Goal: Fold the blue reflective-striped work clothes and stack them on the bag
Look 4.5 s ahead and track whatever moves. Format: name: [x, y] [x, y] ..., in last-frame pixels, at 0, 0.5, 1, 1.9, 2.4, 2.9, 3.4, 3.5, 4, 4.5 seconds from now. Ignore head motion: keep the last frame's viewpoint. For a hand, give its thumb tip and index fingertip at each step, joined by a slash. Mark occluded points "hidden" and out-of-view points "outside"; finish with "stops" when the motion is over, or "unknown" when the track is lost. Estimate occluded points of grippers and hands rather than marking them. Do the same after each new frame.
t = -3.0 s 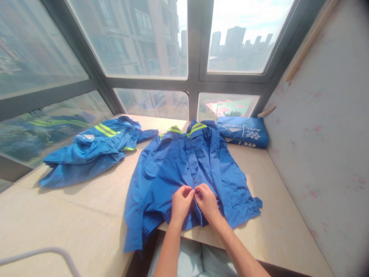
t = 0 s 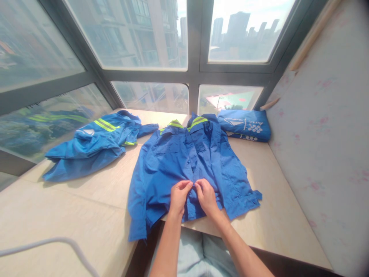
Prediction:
left hand: [194, 183]/[192, 183] [193, 182]/[192, 183] [191, 182]/[191, 182] [192, 183]/[192, 186] [194, 183]/[194, 184] [198, 192]/[193, 199] [190, 165]/[193, 163] stops
right hand: [197, 183]/[195, 187] [195, 186]/[193, 188] [195, 184]/[194, 187] [196, 186]/[193, 189] [196, 179]/[197, 184] [200, 172]/[201, 179] [196, 163]/[196, 163] stops

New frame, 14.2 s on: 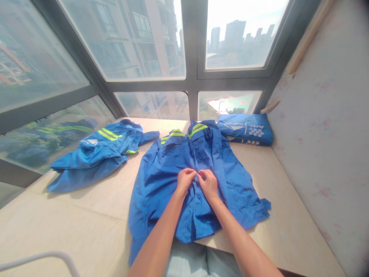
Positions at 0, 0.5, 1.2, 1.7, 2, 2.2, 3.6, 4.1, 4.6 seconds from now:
left hand: [197, 172]/[196, 173] [198, 173]/[196, 173] [198, 176]/[198, 175] [194, 167]/[196, 168] [192, 155]/[193, 154] stops
right hand: [199, 174]/[198, 174] [201, 173]/[198, 174] [201, 173]/[200, 175] [195, 158]/[195, 155] [196, 156]/[195, 156] [195, 156]/[195, 155] [195, 156]/[194, 155] [198, 154]/[195, 154] [195, 156]/[194, 156]

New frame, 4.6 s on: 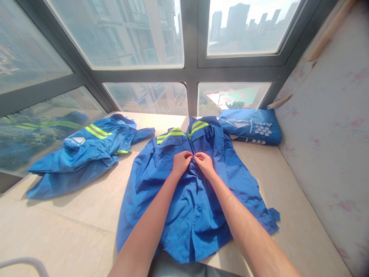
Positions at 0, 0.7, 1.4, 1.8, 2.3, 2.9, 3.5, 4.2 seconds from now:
blue button-up work shirt with reflective stripes: [193, 183] [192, 184] [192, 184] [192, 185] [191, 185] [191, 186] [191, 186] [196, 202]
left hand: [191, 157]/[193, 157] [190, 158]/[191, 158] [190, 159]/[191, 159] [190, 160]/[191, 159] [190, 160]/[189, 158] [191, 158]/[189, 157] [189, 160]/[189, 158] [185, 152]/[187, 146]
right hand: [194, 158]/[193, 157] [192, 160]/[191, 160] [193, 159]/[192, 160] [193, 159]/[191, 161] [192, 160]/[191, 162] [194, 157]/[192, 157] [191, 160]/[191, 157] [196, 166]/[195, 170]

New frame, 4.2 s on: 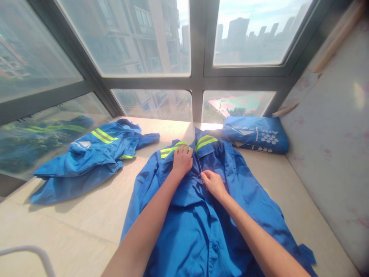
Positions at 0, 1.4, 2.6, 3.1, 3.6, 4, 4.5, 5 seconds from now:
left hand: [191, 158]/[193, 153] [176, 167]/[179, 167] [174, 169]/[175, 170] [187, 155]/[186, 156] [186, 153]/[189, 153] [187, 154]/[189, 155] stops
right hand: [203, 173]/[201, 177] [199, 157]/[196, 159] [199, 159]/[196, 156] [198, 156]/[195, 152] [194, 152]/[193, 152] [192, 157]/[189, 155] stops

